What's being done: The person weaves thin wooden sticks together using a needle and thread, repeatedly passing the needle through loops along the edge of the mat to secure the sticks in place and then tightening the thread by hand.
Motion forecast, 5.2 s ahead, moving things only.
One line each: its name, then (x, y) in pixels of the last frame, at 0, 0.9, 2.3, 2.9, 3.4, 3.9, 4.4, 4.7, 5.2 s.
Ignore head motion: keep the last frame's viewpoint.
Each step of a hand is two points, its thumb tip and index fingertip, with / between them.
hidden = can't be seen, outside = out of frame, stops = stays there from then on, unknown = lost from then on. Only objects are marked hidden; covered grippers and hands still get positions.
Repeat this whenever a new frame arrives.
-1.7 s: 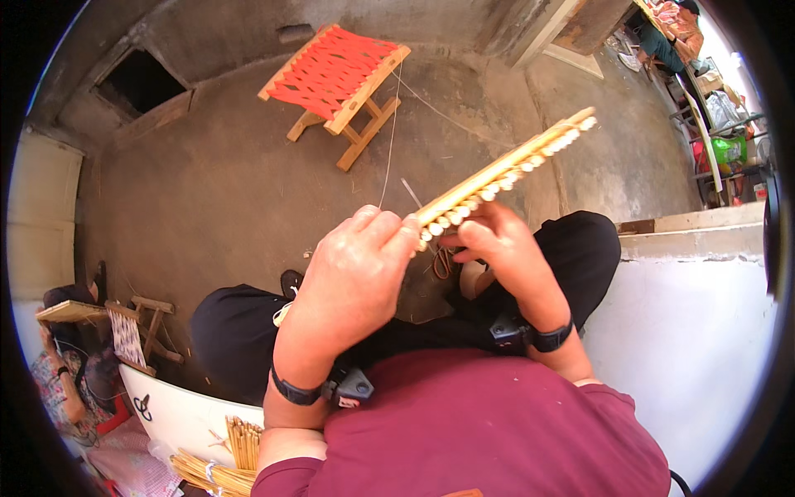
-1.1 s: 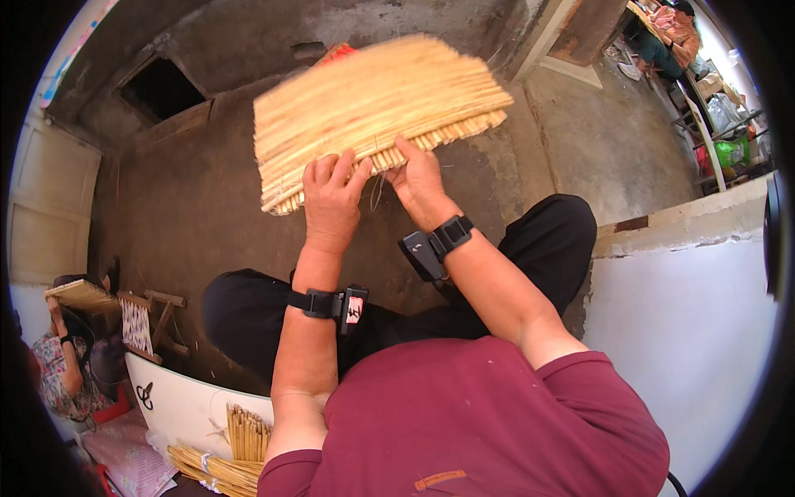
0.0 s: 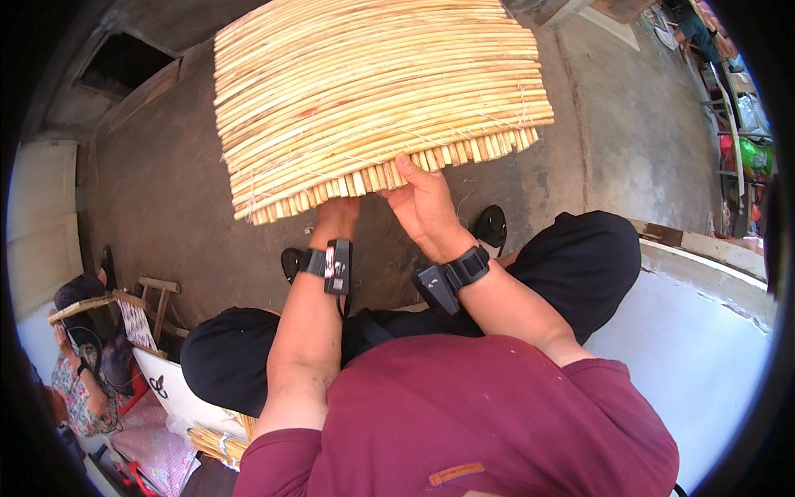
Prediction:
woven stick mat: (376, 97) (359, 80) (362, 95) (368, 100) (373, 75) (354, 117) (365, 112) stops
needle with white thread: hidden (412, 195) (344, 198) hidden hidden (362, 12) (366, 112) (359, 158) (359, 161)
left hand: (326, 158)/(330, 147) (315, 163)/(325, 157) (348, 210)/(342, 200) (339, 161)/(349, 155) (330, 157)/(342, 154) (332, 157)/(337, 159) (316, 163)/(336, 157) (307, 162)/(335, 162) (314, 160)/(333, 161)
right hand: (402, 154)/(394, 131) (407, 145)/(404, 140) (428, 188)/(427, 186) (370, 167)/(371, 165) (297, 165)/(302, 171) outside (369, 98)/(373, 106) (368, 154)/(368, 149) (373, 153)/(364, 150)

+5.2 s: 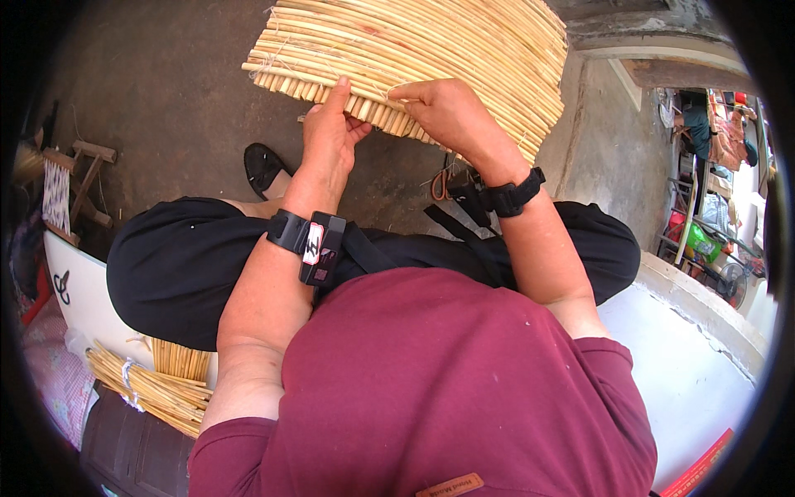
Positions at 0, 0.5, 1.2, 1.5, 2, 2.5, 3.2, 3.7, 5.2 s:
woven stick mat: (407, 57) (371, 47) (357, 44) (412, 30) (410, 34) (406, 46) (421, 18) (673, 101) (537, 48)
left hand: (342, 78)/(352, 86) (343, 79)/(355, 87) (346, 79)/(354, 87) (346, 80)/(353, 89) (347, 88)/(353, 100) (346, 87)/(355, 98) (362, 63)/(382, 66) (389, 93)/(399, 95) (517, 148)/(509, 153)
right hand: (407, 100)/(396, 93) (406, 74)/(405, 73) (391, 75)/(391, 73) (384, 88)/(386, 87) (392, 98)/(389, 96) (376, 111)/(374, 98) (457, 99)/(462, 43) (677, 175)/(688, 164) (570, 124)/(575, 116)

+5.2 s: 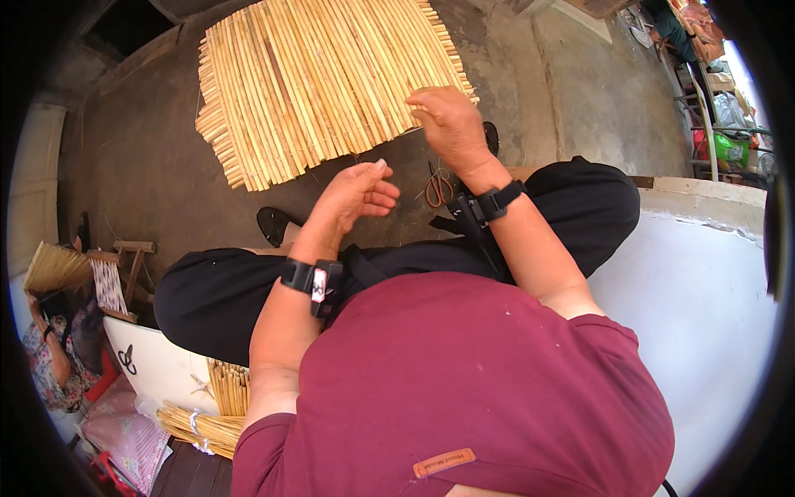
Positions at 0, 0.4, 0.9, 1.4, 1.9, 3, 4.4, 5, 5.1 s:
woven stick mat: (329, 84) (326, 87) (337, 85) (323, 91) (302, 99) (346, 72) (373, 141) (351, 152) (339, 166)
needle with white thread: hidden hidden hidden (348, 101) (334, 105) (491, 49) (477, 141) (373, 111) (339, 127)
left hand: (378, 163)/(384, 168) (370, 142)/(374, 137) (354, 146)/(360, 152) (351, 139)/(358, 146) (343, 140)/(345, 148) (277, 85)/(278, 67) (329, 138)/(308, 133) (302, 151)/(295, 134) (298, 148)/(295, 134)
right hand: (408, 115)/(404, 106) (377, 125)/(380, 121) (364, 141)/(371, 136) (346, 75)/(348, 93) (340, 42)/(331, 65) (490, 96)/(461, 109) (559, 100)/(540, 111) (390, 118)/(388, 119) (358, 134)/(357, 134)

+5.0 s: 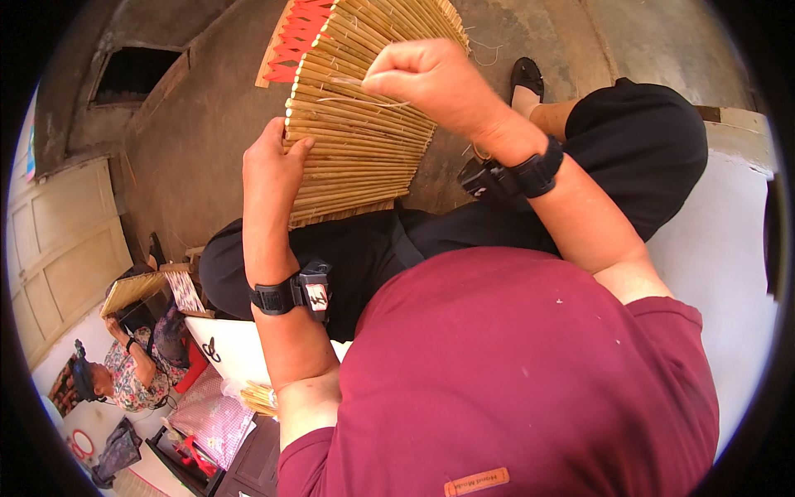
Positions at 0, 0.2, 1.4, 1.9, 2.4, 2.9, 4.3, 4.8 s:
woven stick mat: (360, 124) (352, 143) (345, 135) (372, 93) (363, 82) (356, 83) (376, 66) (353, 106)
needle with white thread: (348, 83) (325, 109) (330, 103) (401, 125) (390, 121) (380, 124) hidden (395, 133)
left hand: (306, 140)/(294, 124) (301, 138)/(296, 124) (307, 128)/(298, 114) (362, 176)/(349, 131) (357, 173)/(345, 133) (353, 167)/(340, 131) (329, 112)/(312, 128) (293, 95)/(283, 114)
right hand: (368, 85)/(371, 84) (347, 110)/(349, 109) (347, 104)/(331, 101) (416, 128)/(404, 132) (408, 124)/(397, 128) (384, 117)/(375, 119) (346, 119)/(346, 119) (413, 132)/(413, 132)

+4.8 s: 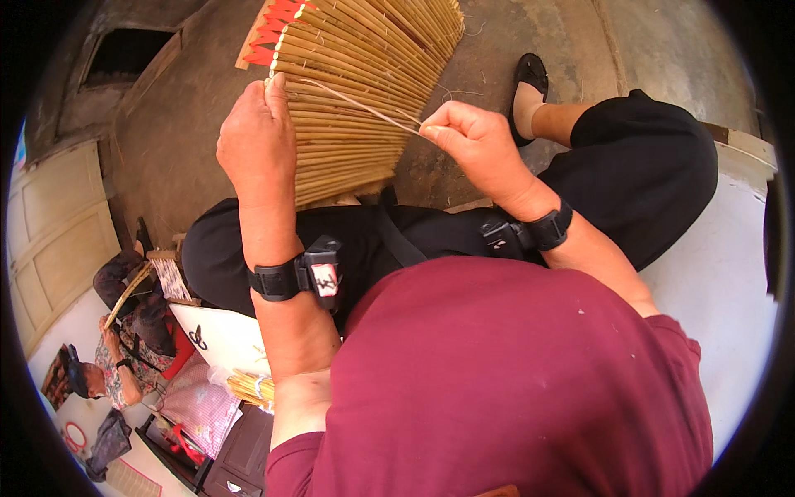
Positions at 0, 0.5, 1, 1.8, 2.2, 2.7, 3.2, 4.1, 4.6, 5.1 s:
woven stick mat: (358, 93) (359, 66) (356, 70) (337, 130) (347, 71) (380, 81) (358, 72) (344, 71) (348, 74) (354, 74)
needle with white thread: (404, 127) (339, 97) (322, 100) (309, 94) (358, 112) (384, 140) (375, 135) hidden hidden (309, 117)
left hand: (291, 78)/(279, 99) (291, 99)/(288, 101) (292, 103)/(288, 101) (291, 110)/(283, 100) (323, 143)/(312, 112) (357, 184)/(342, 138) (351, 176)/(338, 132) (336, 170)/(325, 128) (335, 169)/(325, 128) (342, 176)/(330, 139)
right hand: (425, 127)/(424, 127) (359, 107)/(340, 99) (344, 111)/(313, 92) (330, 92)/(311, 87) (385, 126)/(362, 115) (408, 151)/(392, 149) (403, 133)/(390, 131) (369, 119)/(367, 116) (365, 114)/(373, 109) (372, 123)/(378, 103)

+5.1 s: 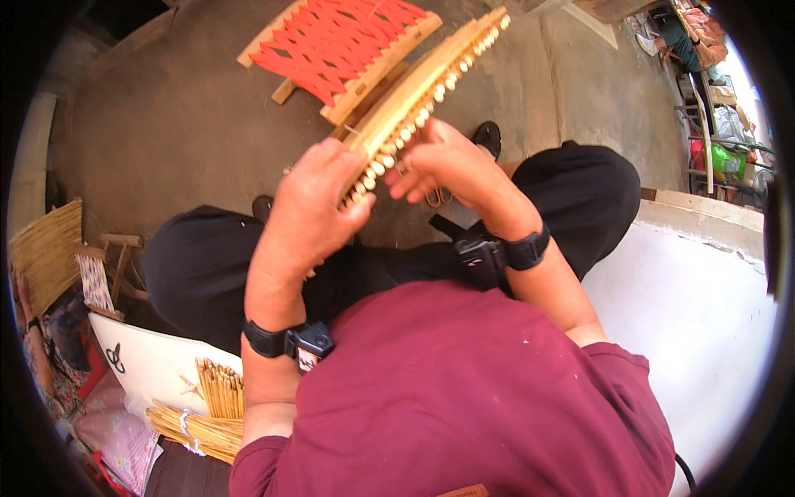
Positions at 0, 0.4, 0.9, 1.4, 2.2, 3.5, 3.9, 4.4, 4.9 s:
woven stick mat: (410, 106) (472, 124) (654, 100) (356, 57) (350, 66) (315, 86) (317, 83) (350, 75) (350, 82)
needle with white thread: (352, 129) hidden hidden hidden hidden (330, 47) (347, 40) (336, 116) (334, 124)
left hand: (364, 195)/(368, 157) (433, 204)/(443, 178) (593, 230)/(636, 196) (318, 153)/(332, 122) (298, 132)/(304, 129) (303, 116)/(299, 111) (301, 111)/(294, 109) (290, 113)/(309, 124) (292, 114)/(309, 125)
right hand: (407, 153)/(400, 138) (482, 135)/(475, 118) (691, 217)/(700, 173) (381, 120)/(380, 105) (342, 124)/(341, 122) (324, 17)/(317, 45) (357, 18)/(345, 38) (346, 116)/(347, 113) (343, 124)/(337, 118)

